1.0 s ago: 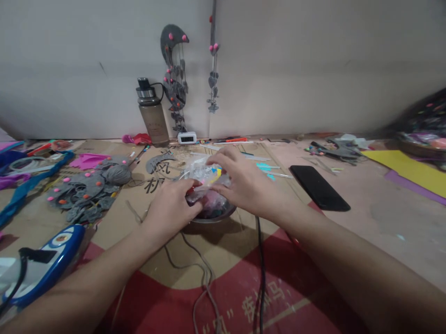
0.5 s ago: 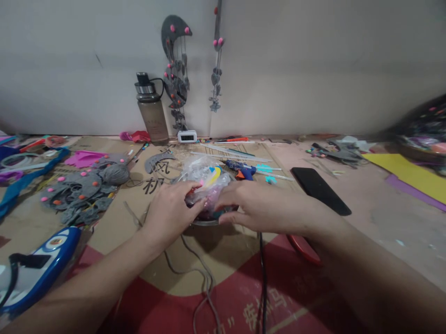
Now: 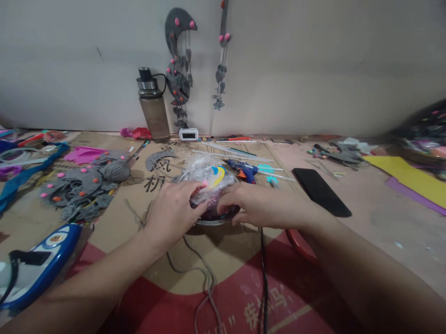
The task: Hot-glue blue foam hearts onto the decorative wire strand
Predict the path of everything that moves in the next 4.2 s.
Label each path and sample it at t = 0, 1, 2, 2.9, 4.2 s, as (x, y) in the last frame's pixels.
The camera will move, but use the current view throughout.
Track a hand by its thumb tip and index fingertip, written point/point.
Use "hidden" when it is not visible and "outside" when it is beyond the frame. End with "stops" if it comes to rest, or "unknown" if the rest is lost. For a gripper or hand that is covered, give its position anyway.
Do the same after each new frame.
clear plastic bags of colorful craft pieces: (210, 184) (210, 185) (209, 193) (207, 190) (226, 167)
left hand: (207, 200)/(205, 186) (204, 202)/(206, 190) (204, 201)/(195, 175) (196, 201)/(194, 171) (195, 186)/(195, 188)
right hand: (235, 221)/(222, 220) (228, 195)/(226, 201) (227, 174)/(211, 182) (211, 207)/(197, 180) (240, 165)/(230, 154)

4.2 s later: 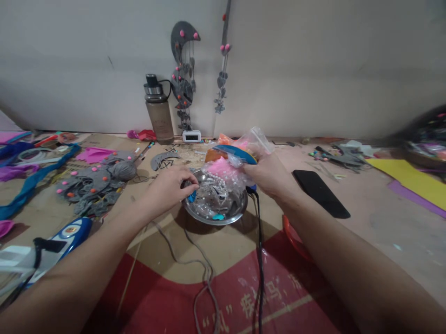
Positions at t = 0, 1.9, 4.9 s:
clear plastic bags of colorful craft pieces: (226, 167) (218, 177) (218, 177)
right hand: (239, 165)/(230, 155) (228, 178)/(214, 163) (227, 178)/(221, 171)

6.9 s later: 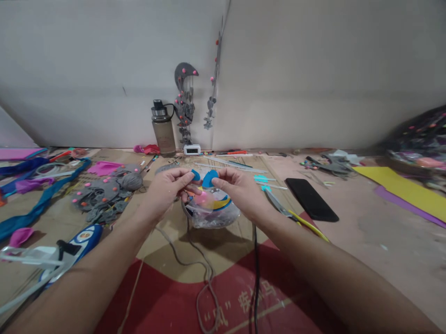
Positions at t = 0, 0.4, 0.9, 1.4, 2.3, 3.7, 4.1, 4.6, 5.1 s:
large blue foam heart: (210, 178) (216, 176) (217, 176) (211, 188) (210, 186) (208, 183) (217, 176) (213, 180) (211, 182)
small blue foam cutout: (196, 175) (188, 173) (188, 181) hidden hidden hidden hidden hidden hidden
small blue foam heart: hidden hidden hidden hidden hidden (200, 181) (188, 173) (189, 183) (194, 178)
left hand: (197, 174)/(197, 179) (190, 174)/(187, 170) (186, 181)/(189, 177) (185, 187)/(187, 184) (190, 176)/(189, 187) (206, 183)/(201, 187) (187, 174)/(188, 176) (187, 184)/(189, 183) (194, 177)/(193, 176)
right hand: (212, 180)/(212, 181) (217, 178)/(218, 179) (219, 178)/(220, 178) (213, 190)/(212, 191) (212, 187)/(213, 190) (210, 183)/(210, 185) (219, 177)/(221, 179) (215, 181)/(217, 183) (212, 182)/(216, 185)

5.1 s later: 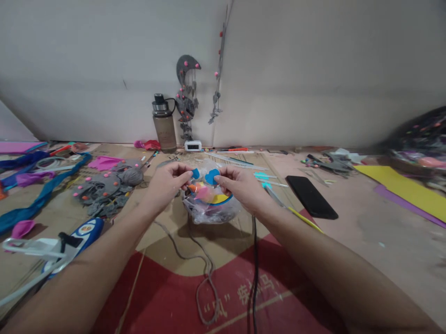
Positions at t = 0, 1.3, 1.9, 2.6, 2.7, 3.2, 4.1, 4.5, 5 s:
large blue foam heart: (212, 177) (205, 176) (199, 174) (175, 160) (174, 159) (171, 159) (170, 159) (171, 168) (175, 171)
small blue foam heart: (195, 173) (215, 175) (211, 174) (193, 172) (193, 168) hidden hidden hidden hidden
left hand: (195, 173)/(194, 172) (207, 176)/(199, 178) (202, 174)/(192, 175) (176, 160)/(168, 161) (175, 159)/(167, 161) (172, 160)/(165, 161) (171, 160)/(164, 161) (172, 168)/(166, 168) (175, 170)/(170, 170)
right hand: (213, 177)/(217, 181) (211, 178)/(218, 180) (212, 173)/(211, 180) (198, 171)/(199, 172) (196, 169)/(199, 172) (191, 179)/(188, 182) (187, 182)/(182, 181) (207, 213)/(204, 159) (206, 212)/(193, 201)

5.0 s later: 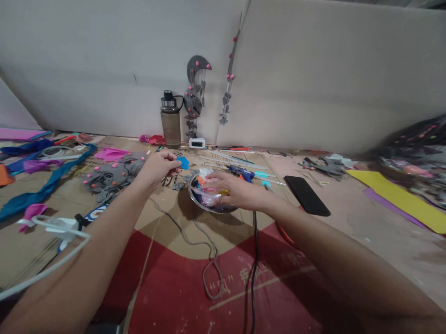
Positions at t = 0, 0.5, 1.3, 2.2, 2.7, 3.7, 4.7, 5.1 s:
clear plastic bags of colorful craft pieces: (213, 188) (222, 177) (232, 157) hidden hidden (225, 159) (204, 137) (203, 139)
large blue foam heart: (183, 163) (180, 175) (177, 212) (178, 212) (180, 214) stops
left hand: (183, 163)/(178, 163) (182, 176)/(177, 172) (177, 212)/(183, 207) (177, 209)/(183, 207) (185, 210)/(183, 210) (196, 174)/(188, 180) (193, 173)/(184, 182) (180, 168)/(177, 171)
right hand: (211, 203)/(200, 192) (231, 177)/(214, 166) (238, 153)/(235, 144) unknown

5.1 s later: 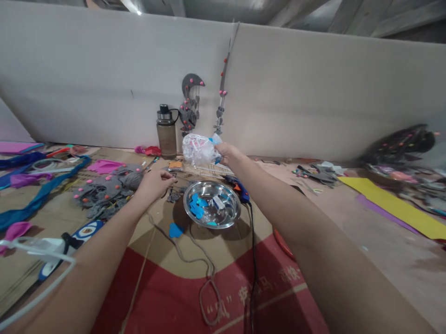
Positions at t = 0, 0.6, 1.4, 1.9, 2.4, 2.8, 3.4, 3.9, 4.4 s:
clear plastic bags of colorful craft pieces: (199, 150) (180, 176) (192, 168) stops
small blue foam piece: hidden hidden hidden (205, 194) (207, 184) (189, 181) (186, 177) hidden hidden
blue hot glue gun: (239, 188) (239, 188) (239, 188) (239, 188) (239, 188) (239, 188) (239, 188) (237, 180) (242, 174)
left hand: (177, 179)/(173, 183) (169, 177)/(169, 181) (183, 166)/(186, 174) (189, 175)/(189, 182) (199, 183)/(198, 183) (193, 177)/(188, 179) (190, 178)/(186, 177) (203, 200)/(202, 200) (202, 203)/(203, 204)
right hand: (203, 144)/(201, 147) (169, 178)/(171, 158) (209, 203)/(204, 201) (209, 191)/(206, 193) (208, 181)/(205, 181) (208, 179)/(208, 181) (201, 202)/(201, 202) (240, 192)/(243, 184) (250, 189)/(245, 186)

